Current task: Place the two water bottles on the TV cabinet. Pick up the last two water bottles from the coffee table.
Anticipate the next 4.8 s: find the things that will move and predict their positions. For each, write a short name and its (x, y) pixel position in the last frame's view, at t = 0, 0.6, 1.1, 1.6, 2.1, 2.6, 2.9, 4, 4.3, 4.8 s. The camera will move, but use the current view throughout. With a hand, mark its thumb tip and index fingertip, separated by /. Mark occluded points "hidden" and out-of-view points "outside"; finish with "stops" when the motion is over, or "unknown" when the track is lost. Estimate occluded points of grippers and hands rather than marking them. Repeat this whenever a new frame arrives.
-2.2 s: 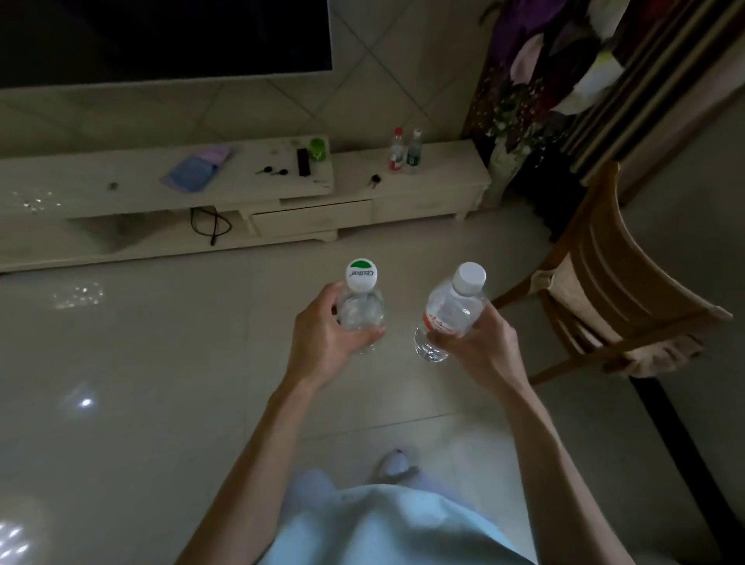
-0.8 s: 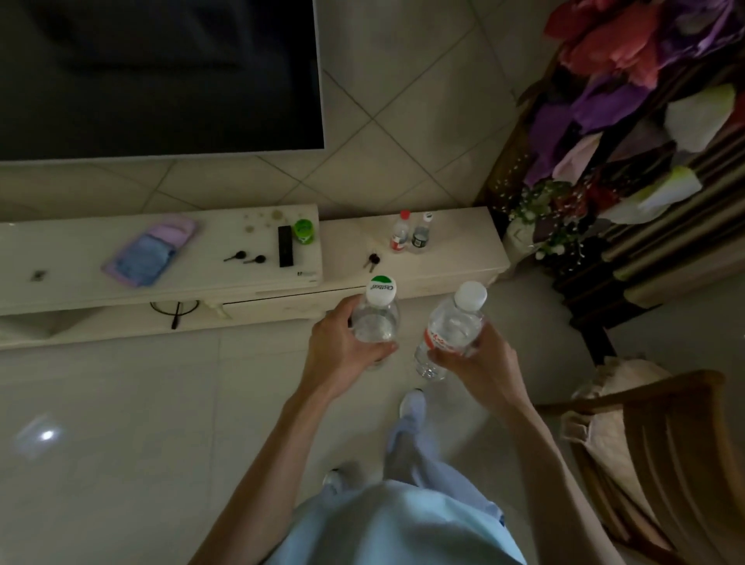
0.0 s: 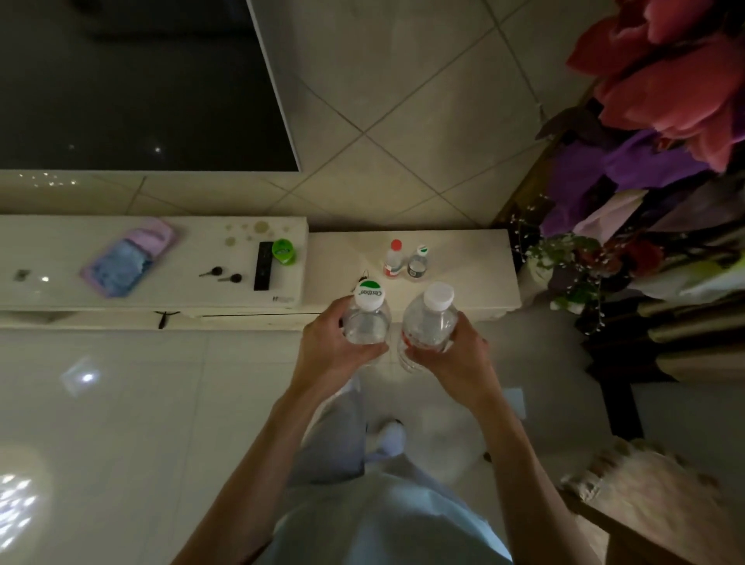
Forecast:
clear bottle with green-and-white cap: (367, 320) (378, 246) (381, 268) (387, 283) (394, 281) (394, 273) (394, 273) (394, 273) (394, 273) hidden
white-capped bottle with red label: (427, 325) (421, 247) (418, 272) (415, 281) (416, 283) (414, 275) (414, 275) (414, 275) (414, 275) hidden
left hand: (389, 347)/(364, 304) (394, 257)/(377, 231) (396, 271)/(378, 258) (398, 288)/(384, 274) (403, 286)/(389, 272) (389, 272)/(386, 258) (393, 243)/(389, 245) (277, 363)/(264, 359) (185, 557)/(170, 546) outside
right hand: (405, 350)/(433, 315) (403, 261)/(430, 242) (402, 280)/(422, 270) (405, 291)/(421, 274) (403, 291)/(420, 277) (418, 275)/(431, 261) (428, 238)/(428, 238) (319, 344)/(325, 334) (239, 485)/(250, 464) outside

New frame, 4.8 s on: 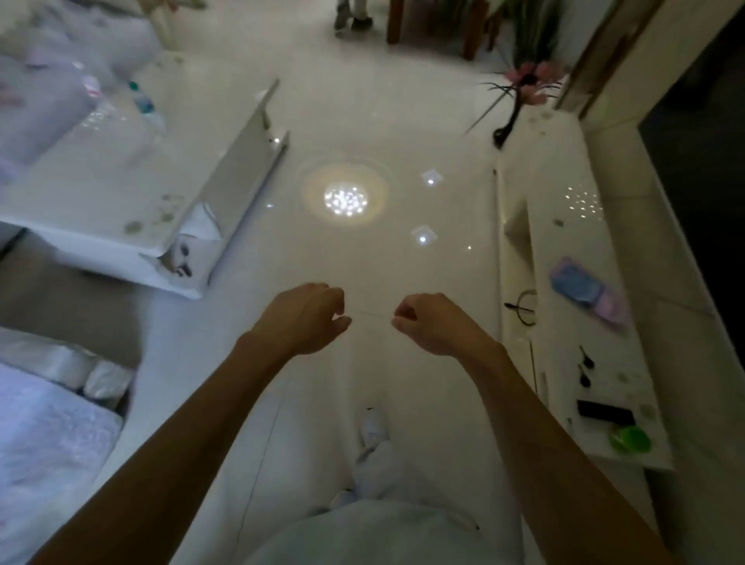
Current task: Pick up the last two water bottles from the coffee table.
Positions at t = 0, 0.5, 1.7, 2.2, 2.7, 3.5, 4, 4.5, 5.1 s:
left hand: (352, 315)/(342, 306) (279, 237)/(263, 239) (195, 88)/(188, 93) (219, 57)/(213, 63) (251, 14)/(245, 22) outside outside outside outside
right hand: (393, 317)/(398, 319) (330, 229)/(338, 234) (238, 89)/(249, 98) (252, 63)/(261, 72) (276, 21)/(285, 32) outside outside outside outside

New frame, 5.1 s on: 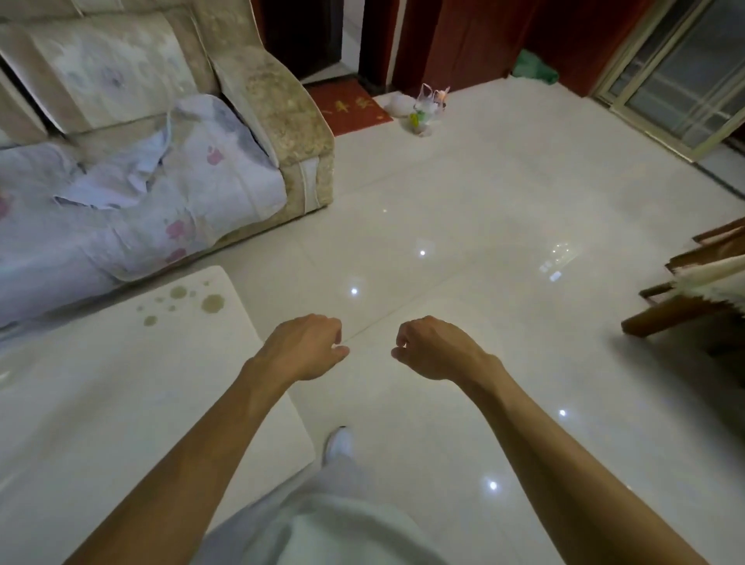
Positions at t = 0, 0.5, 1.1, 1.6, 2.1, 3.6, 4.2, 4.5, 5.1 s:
left hand: (348, 343)/(337, 334) (289, 235)/(277, 237) (281, 136)/(269, 144) (223, 119)/(210, 130) (106, 87)/(98, 101) outside outside outside outside
right hand: (394, 343)/(407, 344) (330, 230)/(340, 232) (297, 127)/(298, 129) (237, 110)/(239, 114) (124, 79)/(127, 85) outside outside outside outside

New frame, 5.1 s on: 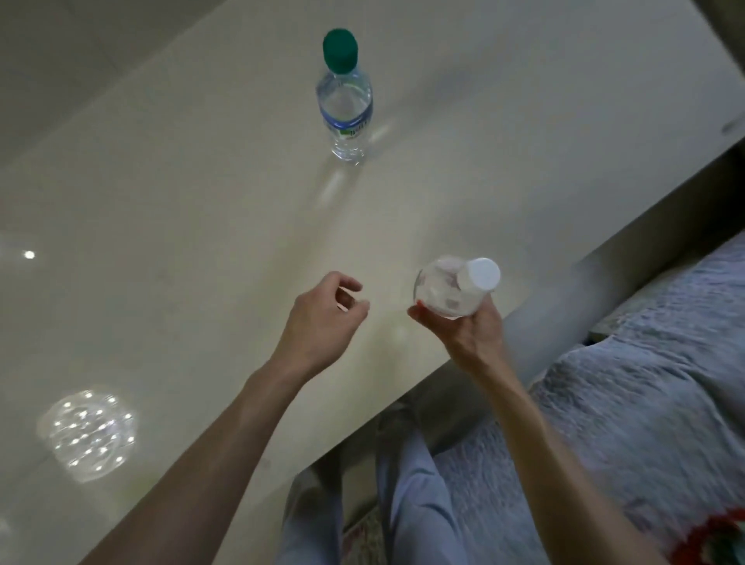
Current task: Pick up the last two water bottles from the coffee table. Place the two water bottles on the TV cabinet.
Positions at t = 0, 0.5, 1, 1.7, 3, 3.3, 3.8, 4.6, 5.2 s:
green-capped bottle with blue label: (345, 105) (345, 105) (315, 163) hidden hidden hidden hidden hidden hidden
white-capped bottle with red label: (449, 287) (441, 220) (476, 231) hidden hidden hidden hidden hidden hidden
left hand: (366, 297)/(362, 287) (383, 143)/(315, 107) (363, 185)/(320, 167) unknown
right hand: (409, 309)/(441, 273) (402, 246)/(433, 207) (430, 263)/(462, 216) unknown

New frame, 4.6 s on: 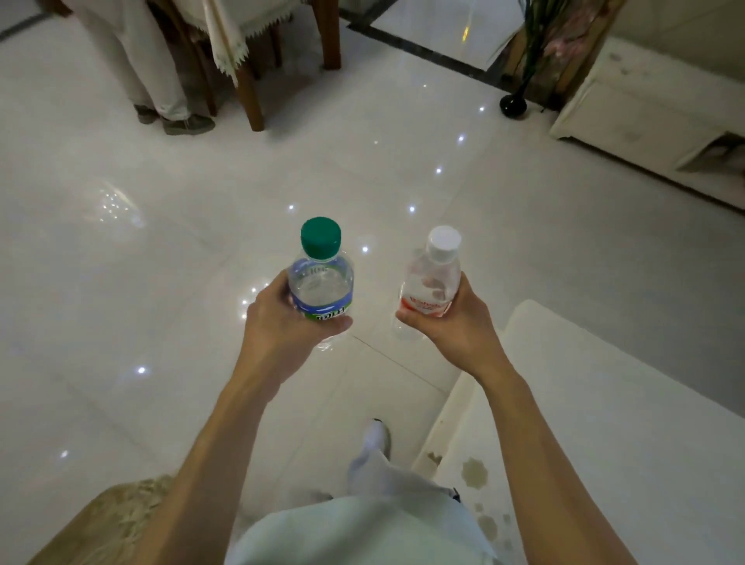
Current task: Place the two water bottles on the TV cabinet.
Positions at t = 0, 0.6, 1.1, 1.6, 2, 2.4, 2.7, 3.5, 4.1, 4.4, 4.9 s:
green-capped bottle with blue label: (321, 283) (340, 141) (380, 76) (496, 23) (582, 24) (646, 10) outside outside outside outside outside
white-capped bottle with red label: (428, 284) (442, 179) (463, 120) (565, 87) (636, 73) (688, 50) (742, 19) outside outside outside outside
left hand: (353, 319)/(323, 275) (356, 170)/(345, 141) (381, 98)/(384, 75) (496, 47)/(502, 26) (581, 42)/(583, 24) (644, 22)/(649, 11) outside outside outside outside outside
right hand: (396, 311)/(426, 275) (410, 189)/(446, 178) (430, 120)/(468, 123) (533, 85)/(567, 88) (604, 72)/(640, 75) (660, 44)/(695, 53) (706, 18)/outside outside outside outside outside

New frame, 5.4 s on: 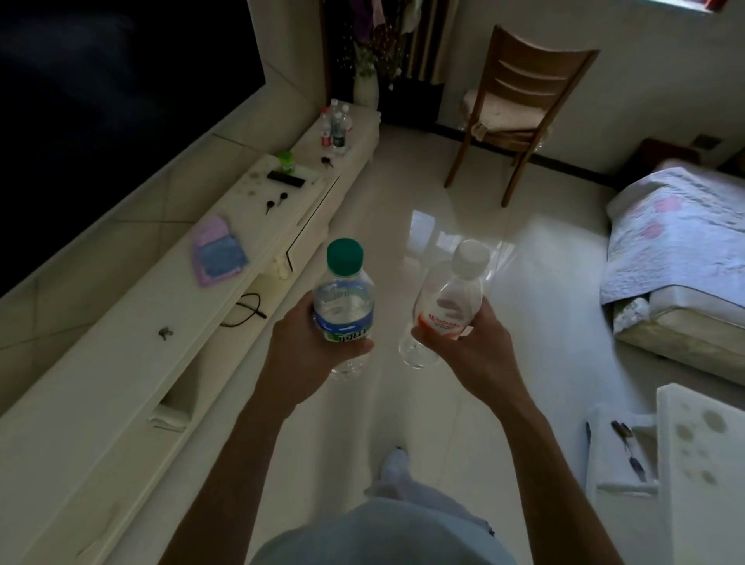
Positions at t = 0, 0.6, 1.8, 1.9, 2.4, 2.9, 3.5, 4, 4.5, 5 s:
green-capped bottle with blue label: (343, 306) (378, 185) (397, 39) (405, 25) (388, 27) (341, 28) (336, 53) (338, 93) (323, 128) (326, 136)
white-capped bottle with red label: (447, 304) (460, 191) (444, 43) (449, 30) (419, 21) (360, 14) (349, 48) (355, 86) (347, 101) (348, 118)
left hand: (372, 346)/(344, 302) (403, 201)/(375, 186) (414, 49)/(397, 40) (422, 37)/(405, 26) (405, 33)/(386, 28) (357, 28)/(336, 29) (348, 53)/(331, 50) (349, 91)/(334, 93) (332, 125)/(320, 130) (334, 133)/(321, 136)
right hand: (416, 329)/(444, 291) (438, 203)/(457, 187) (431, 51)/(442, 43) (436, 39)/(446, 30) (412, 31)/(415, 19) (357, 23)/(356, 14) (350, 58)/(346, 47) (356, 89)/(353, 89) (345, 108)/(344, 105) (348, 125)/(345, 122)

